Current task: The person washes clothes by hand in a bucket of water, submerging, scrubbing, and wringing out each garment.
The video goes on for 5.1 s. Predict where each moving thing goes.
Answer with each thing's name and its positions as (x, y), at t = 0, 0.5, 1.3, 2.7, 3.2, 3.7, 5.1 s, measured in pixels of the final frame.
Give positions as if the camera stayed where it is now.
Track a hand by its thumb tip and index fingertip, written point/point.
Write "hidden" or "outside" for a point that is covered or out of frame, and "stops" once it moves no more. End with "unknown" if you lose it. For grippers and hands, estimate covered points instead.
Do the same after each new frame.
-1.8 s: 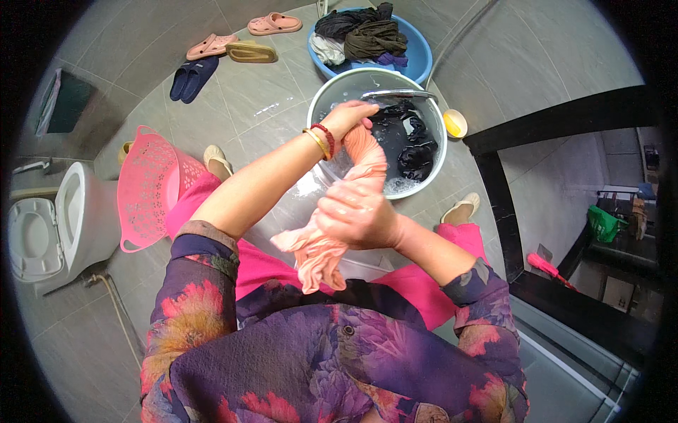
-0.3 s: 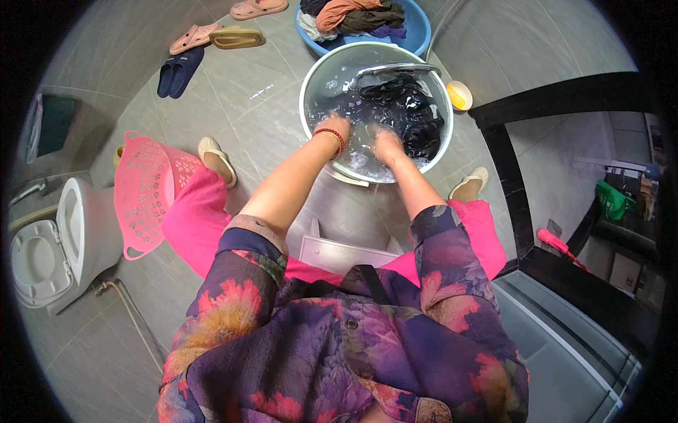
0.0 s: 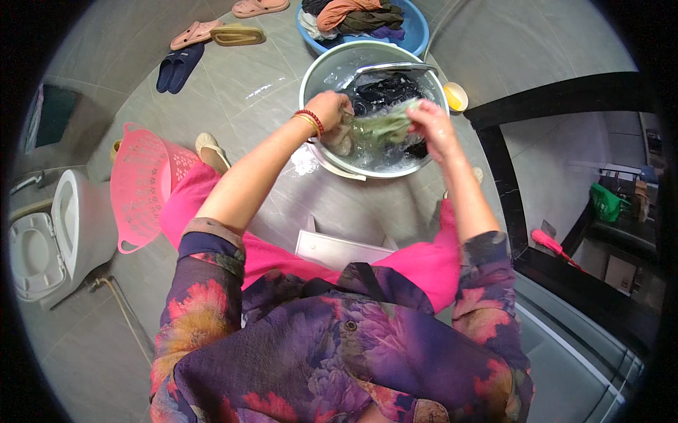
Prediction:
beige underwear: (339, 135) (340, 97) (343, 118) (362, 132) (346, 84) (337, 102) (411, 110)
light green garment with red trim: (386, 126) (399, 81) (402, 96) stops
left hand: (341, 113)/(346, 110) (364, 69)/(367, 58) (354, 97)/(350, 96) (349, 99)/(347, 98) (331, 54)/(334, 57) (336, 74)/(337, 61) (342, 101)/(339, 102)
right hand: (404, 110)/(403, 112) (475, 33)/(473, 35) (369, 137)/(378, 132) (373, 139)/(384, 136) (460, 118)/(465, 125) (374, 129)/(373, 127) (474, 83)/(466, 79)

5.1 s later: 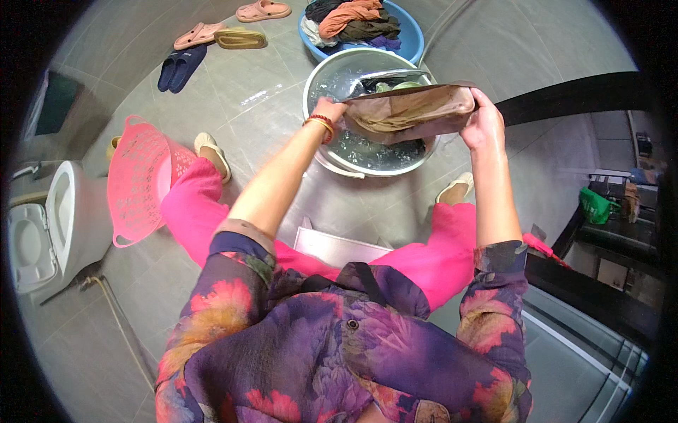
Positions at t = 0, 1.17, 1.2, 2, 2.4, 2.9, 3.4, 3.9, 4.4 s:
beige underwear: (408, 113) (375, 134) (375, 133) (395, 126) (380, 133) (380, 129) (370, 131) (378, 130) (382, 128)
left hand: (343, 104)/(339, 106) (336, 128)/(329, 123) (336, 127)/(330, 123) (397, 130)/(391, 130) (360, 127)/(343, 111) (389, 139)/(388, 124) (365, 102)/(349, 101) (353, 126)/(347, 113) (403, 123)/(394, 124)
right hand: (467, 88)/(460, 85) (417, 130)/(413, 124) (421, 131)/(418, 125) (394, 122)/(381, 114) (390, 148)/(390, 141) (396, 115)/(376, 118) (392, 120)/(385, 118) (379, 128)/(387, 123) (389, 118)/(378, 113)

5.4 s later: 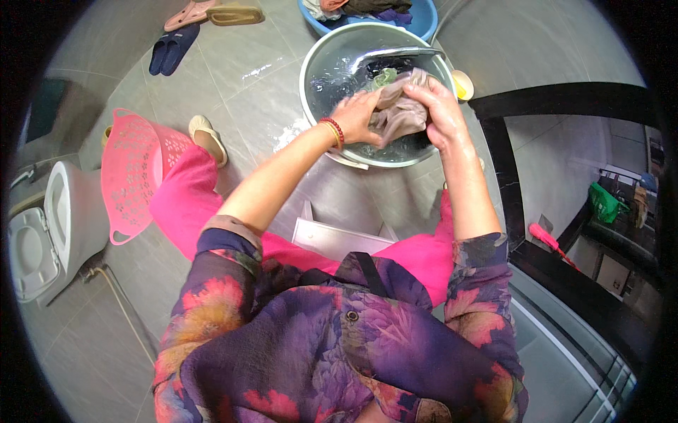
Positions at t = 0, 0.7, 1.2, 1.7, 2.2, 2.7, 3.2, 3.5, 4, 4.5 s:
beige underwear: (402, 109) (378, 101) (369, 119) (376, 119) (367, 108) (383, 136) (367, 118) (364, 132) (368, 127) outside
left hand: (380, 139)/(381, 88) (370, 97)/(379, 83) (317, 88)/(326, 84) (404, 85)/(396, 80) (388, 92)/(385, 93) (394, 139)/(394, 135) (389, 77)/(375, 103) (423, 112)/(393, 123) (396, 107)/(384, 121) (319, 52)/(324, 46)
right hand: (408, 86)/(406, 79) (422, 102)/(403, 113) (393, 118)/(373, 105) (382, 139)/(366, 125) (391, 127)/(388, 109) (405, 121)/(409, 118) (320, 162)/(338, 155) (330, 176)/(338, 174) (349, 177)/(355, 165) (442, 14)/(414, 8)

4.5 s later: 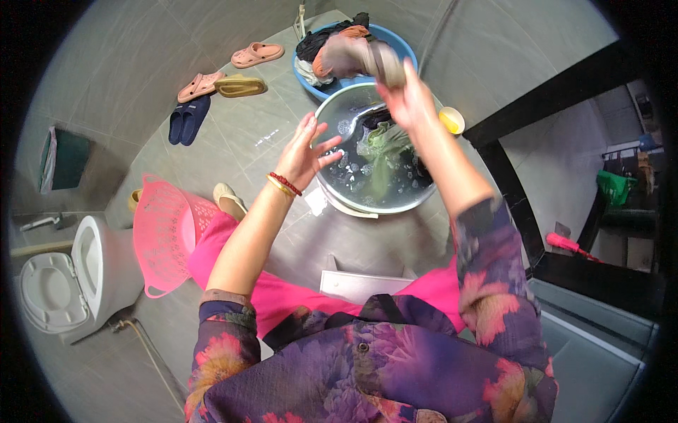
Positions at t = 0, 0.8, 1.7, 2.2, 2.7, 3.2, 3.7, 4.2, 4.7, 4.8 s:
beige underwear: (367, 58) (317, 31) stops
light green garment with red trim: (383, 151) (394, 156) (373, 156) (374, 166) (385, 144) (417, 123) (395, 139) stops
black-brown garment: hidden hidden hidden hidden hidden hidden (359, 161) (372, 148) (393, 159) (392, 155)
left hand: (316, 124)/(320, 116) (373, 160)/(357, 151) (353, 110)/(358, 102) (354, 170)/(348, 159) (324, 83)/(330, 83) (327, 7)/(339, 7) (350, 162)/(345, 148) (385, 114)/(385, 115) (367, 184)/(361, 171) (363, 173)/(359, 169)
right hand: (407, 65)/(385, 65) (387, 181)/(384, 172) (413, 157)/(417, 145) (396, 178)/(396, 179) (451, 114)/(450, 120) (522, 64)/(515, 67) (377, 178)/(379, 168) (381, 160)/(385, 146) (396, 162)/(406, 155) (379, 185)/(388, 171)

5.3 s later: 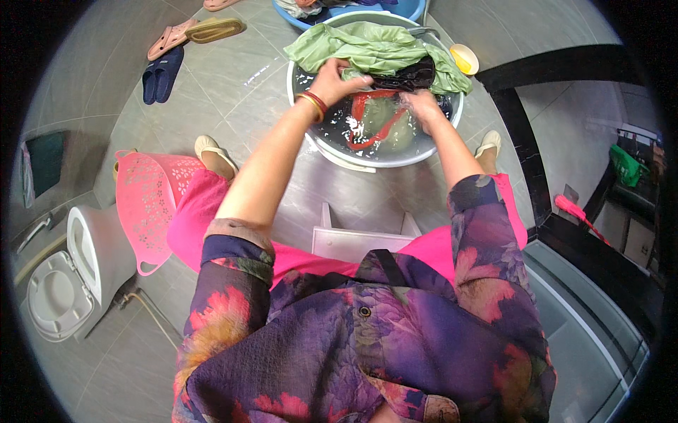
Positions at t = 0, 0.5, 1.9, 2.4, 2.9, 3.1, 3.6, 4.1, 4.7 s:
light green garment with red trim: (371, 55) (379, 73) (429, 31) (433, 91) (441, 93) (519, 146) (522, 153) (502, 156) (451, 215)
black-brown garment: (408, 76) (408, 76) (321, 22) (341, 78) stops
left hand: (376, 85)/(354, 66) (365, 115)/(345, 103) unknown
right hand: (400, 99)/(405, 101) (411, 113)/(411, 94) unknown

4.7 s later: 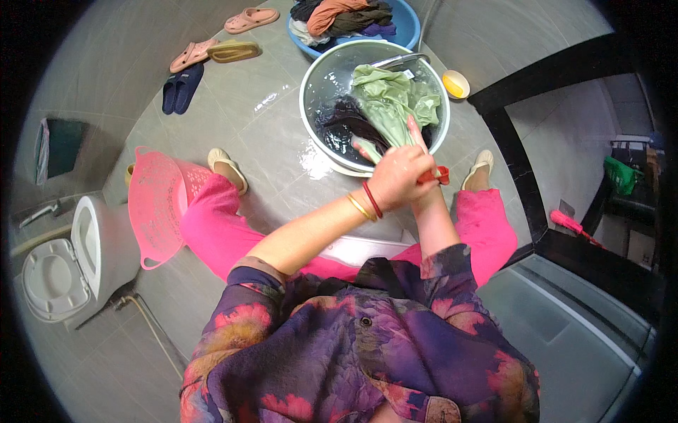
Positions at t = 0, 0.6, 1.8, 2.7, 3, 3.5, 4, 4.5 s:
light green garment with red trim: (395, 104) (396, 103) (367, 96) (412, 121) (398, 112) (383, 117) (399, 127) (372, 113)
black-brown garment: (355, 122) (368, 98) (346, 127) stops
left hand: (431, 182)/(428, 172) (358, 128)/(352, 125) (348, 95)/(331, 85) (418, 132)/(424, 105) (420, 123)/(409, 111) (366, 108)/(354, 102) (405, 110)/(393, 104) (369, 86)/(350, 78)
right hand: (416, 130)/(387, 124) (398, 93)/(391, 90) (409, 71)/(395, 71) (429, 87)/(405, 92) (410, 99)/(398, 98) (402, 100)/(401, 97) (397, 109)/(383, 103) (413, 121)/(405, 124)

